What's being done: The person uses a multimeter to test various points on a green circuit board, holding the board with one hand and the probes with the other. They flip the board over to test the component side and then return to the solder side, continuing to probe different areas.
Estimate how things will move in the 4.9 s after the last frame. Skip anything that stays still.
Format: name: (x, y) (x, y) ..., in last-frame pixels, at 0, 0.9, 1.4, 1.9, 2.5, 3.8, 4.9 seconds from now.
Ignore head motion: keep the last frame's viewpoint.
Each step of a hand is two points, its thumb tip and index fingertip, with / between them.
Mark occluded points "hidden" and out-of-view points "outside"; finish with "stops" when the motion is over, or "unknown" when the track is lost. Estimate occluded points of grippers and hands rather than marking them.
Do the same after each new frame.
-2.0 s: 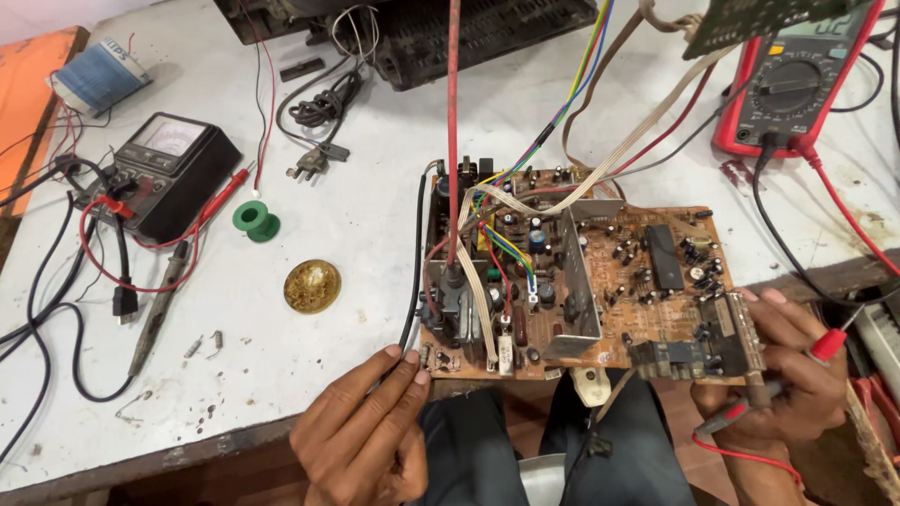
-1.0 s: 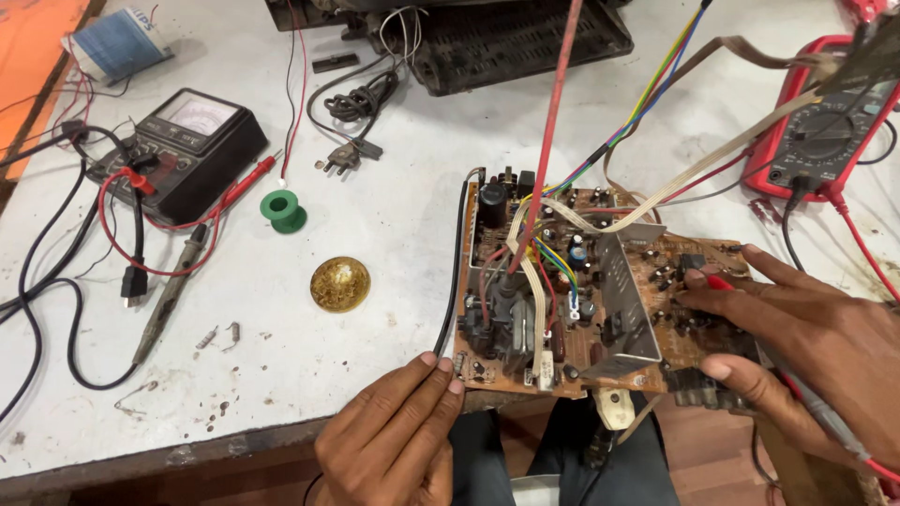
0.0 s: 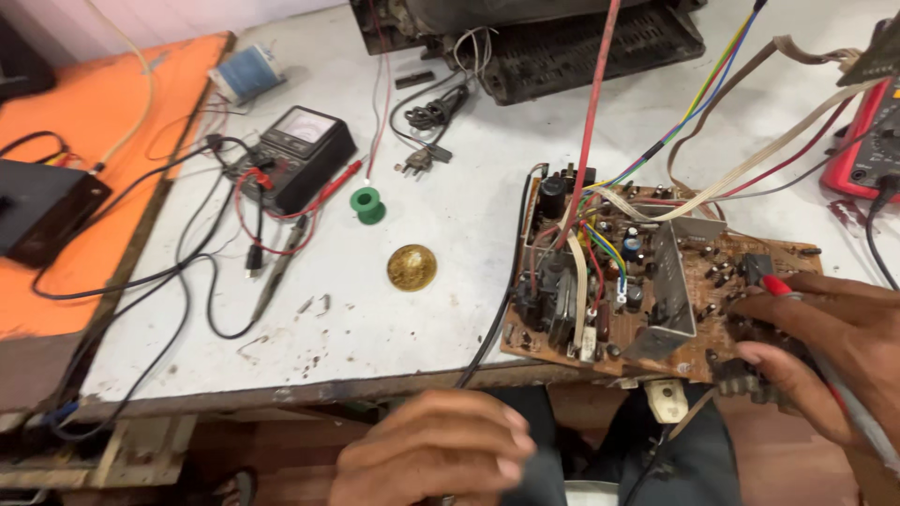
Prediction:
brown TV circuit board: (658, 285) (654, 264) (664, 274) (665, 276) (664, 272) (656, 281) (659, 289)
red and grey multimeter probe: (830, 368) (788, 287) (796, 280) (844, 331) (848, 327) (838, 338) (840, 350)
left hand: (501, 474)/(502, 462) (431, 490)/(408, 482) (404, 164)/(306, 83) (448, 225)/(412, 159) (284, 71)/(431, 148) (467, 209)/(453, 67) (334, 137)/(424, 185)
right hand: (742, 342)/(746, 296) (738, 320)/(745, 289) (751, 317)/(755, 291) (765, 317)/(771, 286) (770, 323)/(775, 287) (761, 338)/(769, 304) (755, 344)/(767, 308)

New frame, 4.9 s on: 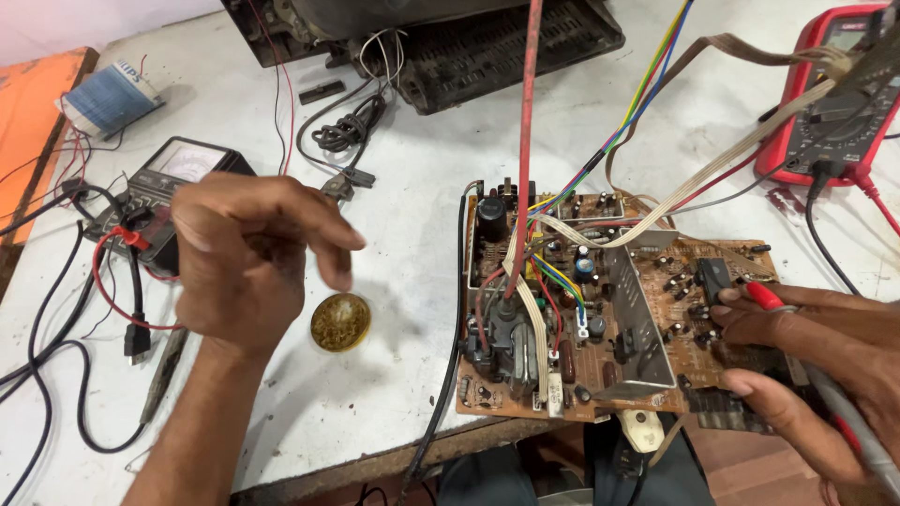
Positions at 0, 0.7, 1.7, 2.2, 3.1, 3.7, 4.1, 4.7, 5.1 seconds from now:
red and grey multimeter probe: (816, 372) (828, 381) (826, 395) outside (849, 293) (808, 284) (890, 321) outside outside
left hand: (186, 227)/(340, 247) (68, 148)/(384, 189) (93, 147)/(369, 154) (147, 160)/(366, 155) (214, 166)/(337, 145) (468, 335)/(460, 321) (747, 413)/(766, 383) (760, 480)/(803, 428) (759, 463)/(794, 418)
right hand: (729, 373)/(734, 329) (736, 363)/(742, 322) (733, 371)/(740, 328) outside (803, 284)/(794, 264) (730, 289)/(714, 262) (801, 318)/(794, 284) outside/(861, 471) outside/(862, 453)

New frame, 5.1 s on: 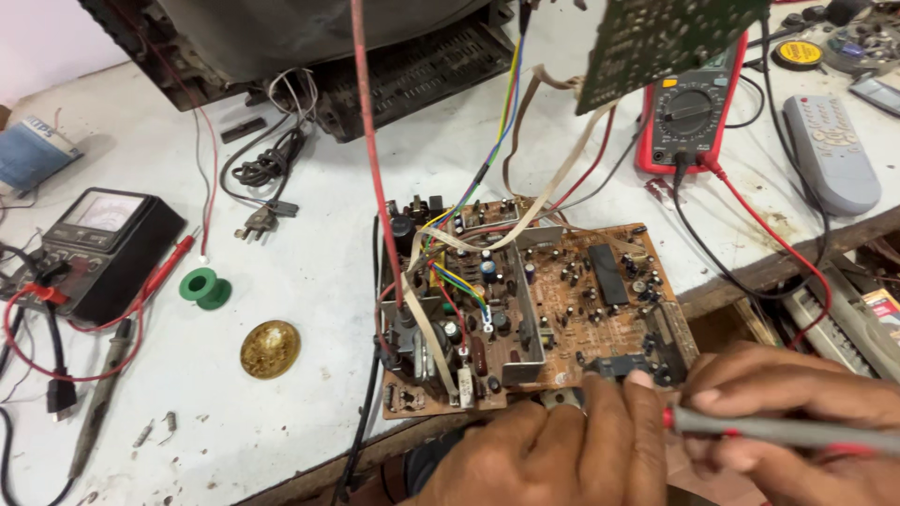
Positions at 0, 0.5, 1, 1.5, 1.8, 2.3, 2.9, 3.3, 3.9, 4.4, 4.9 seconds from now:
red and grey multimeter probe: (787, 432) (732, 269) (635, 240) (632, 247) (616, 255) (626, 251) (614, 253) (626, 246) (641, 234) stops
left hand: (610, 414)/(625, 369) (527, 391)/(529, 350) (556, 398)/(519, 340) (557, 379)/(529, 345) (550, 343)/(527, 328) (553, 389)/(528, 344) (540, 397)/(522, 371) (540, 398)/(520, 369) (539, 397)/(523, 363) (540, 397)/(524, 362) (548, 373)/(533, 351)
right hand: (734, 441)/(710, 394) (668, 267)/(651, 259) (591, 254)/(589, 249) (592, 261)/(578, 255) (588, 268)/(577, 256) (592, 266)/(573, 257) (581, 267)/(567, 260) (591, 255)/(569, 253) (595, 248)/(577, 245) (603, 241)/(584, 234) (608, 240)/(590, 238)

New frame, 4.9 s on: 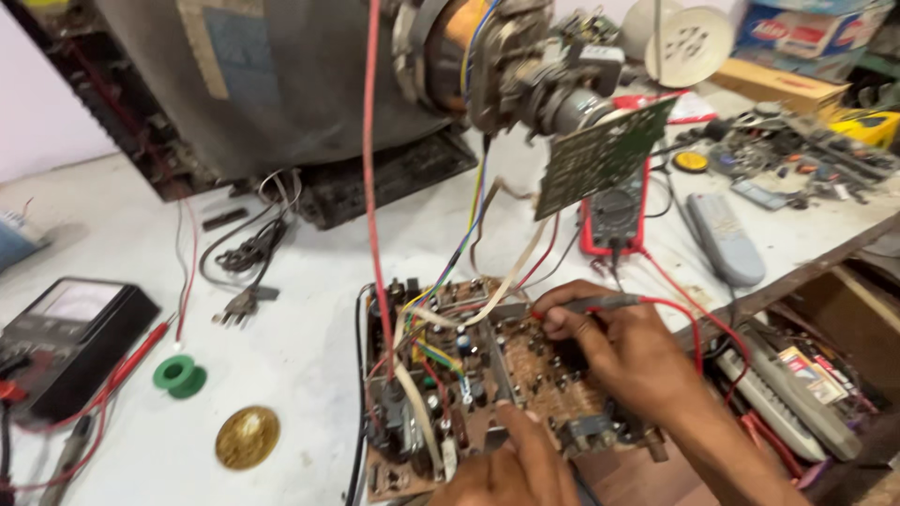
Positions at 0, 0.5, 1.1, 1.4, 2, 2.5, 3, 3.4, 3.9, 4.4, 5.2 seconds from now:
red and grey multimeter probe: (584, 305) (586, 307) (585, 309) (584, 310) (584, 310) (583, 311) (582, 311) (582, 313) (564, 317) (556, 321) (560, 327)
left hand: (523, 440)/(508, 419) (519, 436)/(502, 417) (509, 438)/(509, 418) (511, 439)/(505, 416) (509, 438)/(508, 420) (513, 431)/(508, 419) (505, 439)/(516, 424) (522, 432)/(506, 414) (537, 464)/(502, 408) (521, 465)/(508, 424) (512, 435)/(502, 417)
right hand: (561, 314)/(547, 313) (560, 314)/(545, 317) (564, 317)/(546, 316) (564, 317)/(546, 314) (566, 318)/(546, 314) (565, 318)/(546, 314) (565, 319)/(548, 315) (566, 320)/(548, 314) (537, 325)/(523, 316) (531, 330)/(516, 316) (542, 340)/(521, 323)

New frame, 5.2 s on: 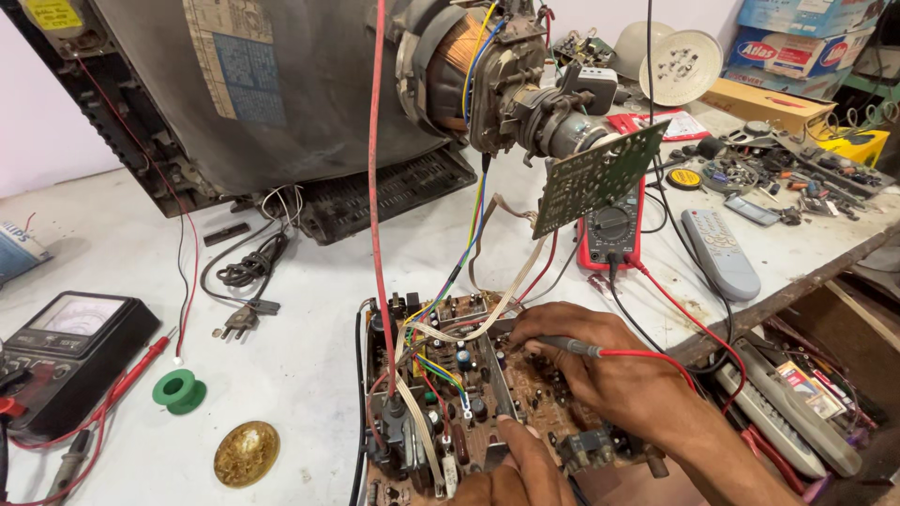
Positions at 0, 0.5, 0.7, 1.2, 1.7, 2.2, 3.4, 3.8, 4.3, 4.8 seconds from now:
red and grey multimeter probe: (560, 342) (561, 341) (560, 341) (564, 346) (566, 346) hidden (582, 319) (587, 317) (582, 323) (579, 326)
left hand: (512, 450)/(502, 432) (509, 446)/(505, 431) (510, 446)/(505, 431) (512, 450)/(503, 430) (510, 452)/(507, 434) (507, 456)/(506, 433) (542, 467)/(500, 423) (531, 466)/(508, 427) (525, 436)/(503, 430) (522, 433)/(503, 432)

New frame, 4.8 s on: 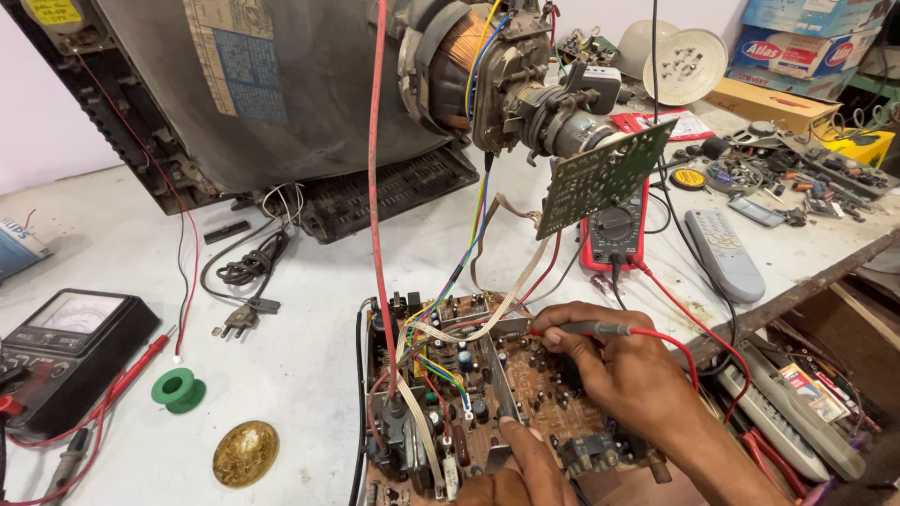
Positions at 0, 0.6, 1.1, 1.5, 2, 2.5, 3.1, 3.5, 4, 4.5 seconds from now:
red and grey multimeter probe: (581, 327) (577, 330) (578, 331) (576, 333) (630, 345) (574, 384) (566, 383) (565, 384) (567, 385) (566, 393)
left hand: (523, 434)/(504, 433) (524, 436)/(504, 431) (522, 437)/(508, 437) (525, 445)/(503, 432) (536, 478)/(497, 430) (533, 469)/(499, 423) (515, 469)/(500, 426) (531, 470)/(496, 426) (539, 473)/(500, 427) (517, 474)/(508, 438)
right hand: (559, 338)/(555, 338) (557, 339)/(549, 336) (558, 338)/(549, 338) (555, 339)/(547, 335) (590, 328)/(559, 316) (589, 385)/(514, 339) (583, 389)/(537, 351) (579, 391)/(519, 344) (580, 391)/(530, 348) (579, 390)/(538, 365)

